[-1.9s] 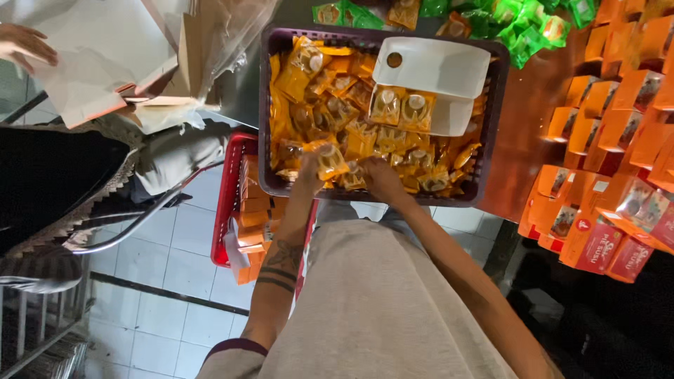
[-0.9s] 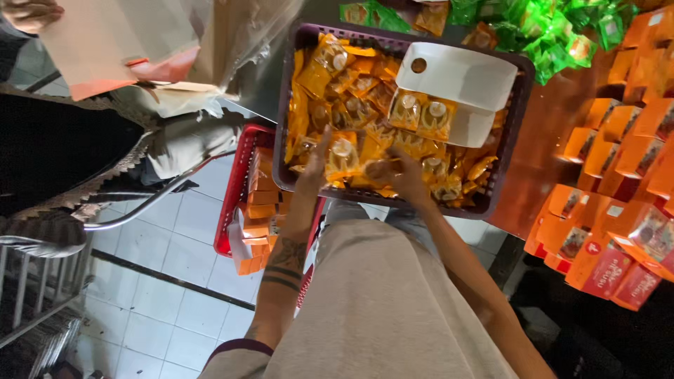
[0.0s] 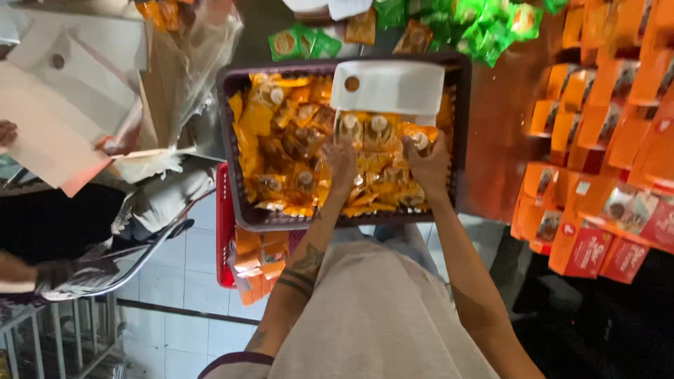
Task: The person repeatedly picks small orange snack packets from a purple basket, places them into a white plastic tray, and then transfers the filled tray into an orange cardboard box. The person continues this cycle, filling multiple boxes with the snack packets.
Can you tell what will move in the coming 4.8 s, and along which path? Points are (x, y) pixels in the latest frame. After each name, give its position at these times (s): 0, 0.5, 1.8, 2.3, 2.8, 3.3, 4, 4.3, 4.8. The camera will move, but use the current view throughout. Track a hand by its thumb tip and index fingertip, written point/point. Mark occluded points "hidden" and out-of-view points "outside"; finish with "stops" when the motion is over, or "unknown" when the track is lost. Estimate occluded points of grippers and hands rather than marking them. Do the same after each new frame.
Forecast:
orange Pie Susu box with white interior: (386, 100) (388, 95) (400, 242) (450, 252) (536, 271) (622, 261) (624, 248) stops
bunch of orange snack packets: (418, 138) (413, 116) hidden hidden hidden hidden hidden hidden hidden
left hand: (359, 135)/(341, 133) (362, 112)/(333, 118) (372, 237)/(396, 203) (424, 260)/(434, 223) (552, 264)/(494, 234) (569, 296)/(540, 259) (477, 215)/(449, 190) (409, 161)/(383, 140) outside
right hand: (404, 138)/(424, 128) (420, 130)/(445, 109) (422, 320)/(441, 287) (471, 341)/(499, 321) (576, 351)/(599, 342) (628, 300)/(651, 264) (602, 272)/(648, 255) (479, 209)/(502, 187) (451, 206)/(475, 197)

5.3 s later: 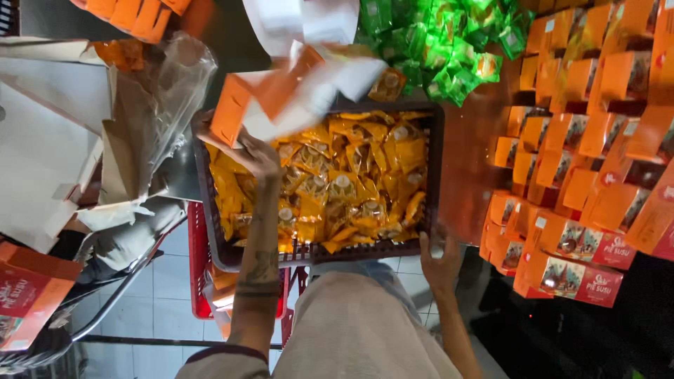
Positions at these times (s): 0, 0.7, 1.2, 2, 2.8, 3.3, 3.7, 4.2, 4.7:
orange Pie Susu box with white interior: (295, 93) (315, 199) stops
bunch of orange snack packets: hidden hidden hidden (370, 240) (393, 228) (393, 221) (387, 236) (354, 229) (353, 244)
left hand: (255, 125)/(235, 105) (312, 263)/(281, 273) (361, 310)/(334, 317) (386, 250)/(371, 233) (400, 235)/(395, 229) (389, 230)/(379, 218) (378, 256)/(374, 228) (347, 254)/(347, 232) (340, 269)/(330, 248)
right hand: (426, 242)/(442, 226) (417, 208)/(427, 189) (406, 181)/(416, 148) (417, 202)/(420, 171) (430, 247)/(432, 237) (428, 254)/(434, 248) (408, 263)/(414, 257) (425, 269)/(443, 248) (393, 282)/(407, 252)

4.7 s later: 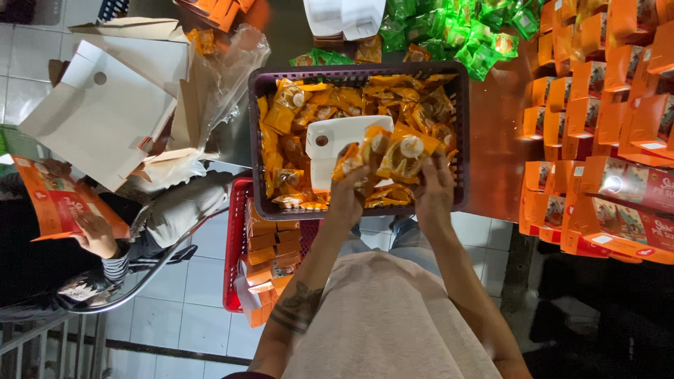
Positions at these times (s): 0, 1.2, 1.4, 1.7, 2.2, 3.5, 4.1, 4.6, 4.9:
bunch of orange snack packets: (384, 154) (341, 181) (323, 187) stops
bunch of orange snack packets: hidden hidden hidden hidden (406, 181) (407, 184) (389, 173) (362, 179) (371, 178)
left hand: (372, 170)/(363, 158) (337, 169)/(329, 172) (321, 174)/(304, 179) (325, 170)/(305, 166) (413, 153)/(408, 157) (421, 160)/(433, 155) (395, 147)/(411, 148) (351, 145)/(366, 151) (355, 163)/(361, 172)
right hand: (423, 159)/(435, 144) (336, 168)/(335, 178) (315, 193)/(327, 177) (403, 150)/(412, 136) (444, 146)/(445, 127) (442, 121)/(437, 86) (438, 112)/(443, 101) (443, 123)/(455, 108) (375, 174)/(383, 158)

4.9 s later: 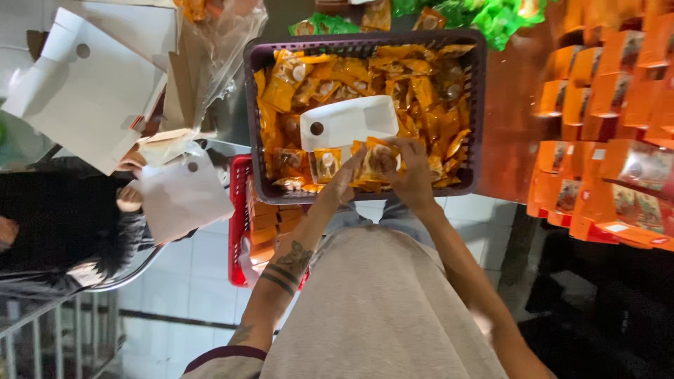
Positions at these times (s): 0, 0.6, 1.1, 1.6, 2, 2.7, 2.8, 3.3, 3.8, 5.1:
bunch of orange snack packets: (379, 160) (378, 167) (345, 163) stops
bunch of orange snack packets: hidden hidden hidden hidden hidden (416, 167) (415, 167) (429, 151) (447, 132) (372, 141)
left hand: (363, 146)/(369, 154) (364, 154)/(365, 158) (350, 192)/(329, 167) (356, 187)/(344, 159) (424, 172)/(410, 144) (411, 158)/(407, 154) (415, 161)/(412, 158) (438, 154)/(430, 151) (463, 149)/(446, 134) (374, 130)/(366, 128)
right hand: (385, 160)/(394, 143) (363, 175)/(393, 153) (334, 168)/(345, 176) (449, 145)/(463, 131) (451, 151)/(454, 152) (458, 131)/(448, 106) (455, 140)/(443, 107) (455, 146)/(448, 115) (457, 141)/(466, 134) (456, 126)/(466, 120)

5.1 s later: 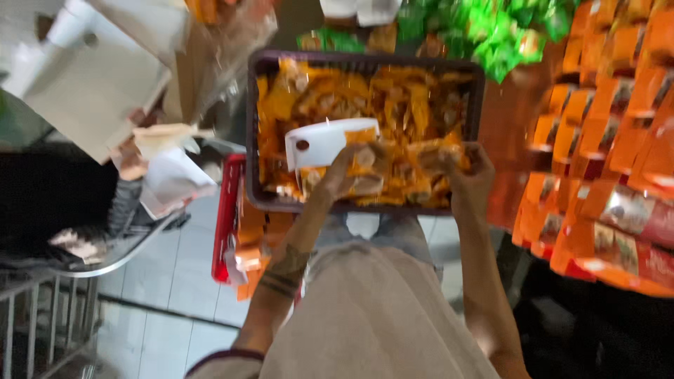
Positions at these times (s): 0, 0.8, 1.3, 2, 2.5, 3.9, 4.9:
orange Pie Susu box with white interior: (332, 156) (332, 156) (332, 156) (337, 156) (341, 156) (331, 150) (376, 143)
bunch of orange snack packets: (364, 158) (378, 192) (361, 198) (360, 176) (366, 174) hidden hidden
left hand: (366, 149)/(360, 145) (372, 179)/(362, 176) (343, 179)/(352, 192) (317, 177)/(283, 176) (322, 177)/(299, 173) (316, 159)/(326, 135) (318, 130)/(338, 120)
right hand: (443, 156)/(453, 150) (385, 182)/(385, 187) (349, 201)/(358, 199) (350, 181)/(376, 157) (362, 181)/(378, 172) (334, 233)/(339, 172) (422, 213)/(433, 183)

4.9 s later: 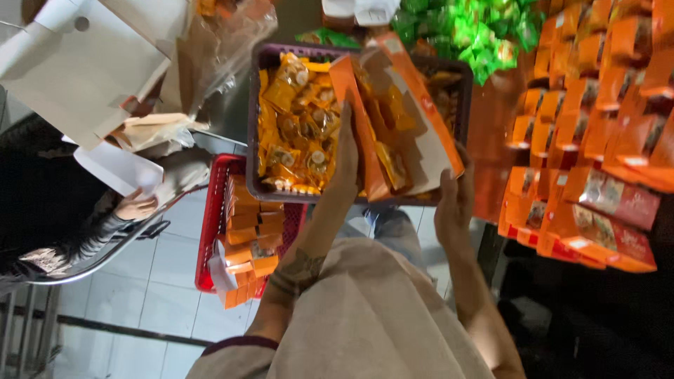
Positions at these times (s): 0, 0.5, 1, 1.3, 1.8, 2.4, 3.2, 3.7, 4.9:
orange Pie Susu box with white interior: (395, 121) (460, 141) (517, 182) (547, 201) (540, 194) (594, 196) (564, 184) (564, 210) outside
left hand: (356, 94)/(361, 97) (441, 123)/(428, 116) (530, 174)/(486, 153) (544, 190)/(500, 173) (495, 183)/(489, 160) (592, 175)/(549, 161) (565, 176)/(509, 156) (508, 180)/(470, 159) (590, 259)/(571, 249)
right hand: (444, 181)/(451, 155) (470, 216)/(496, 174) (524, 242)/(538, 200) (560, 265)/(565, 212) (564, 275)/(588, 221) (591, 256)/(610, 208) (545, 249)/(581, 222) (617, 287)/(613, 236) (650, 263)/outside

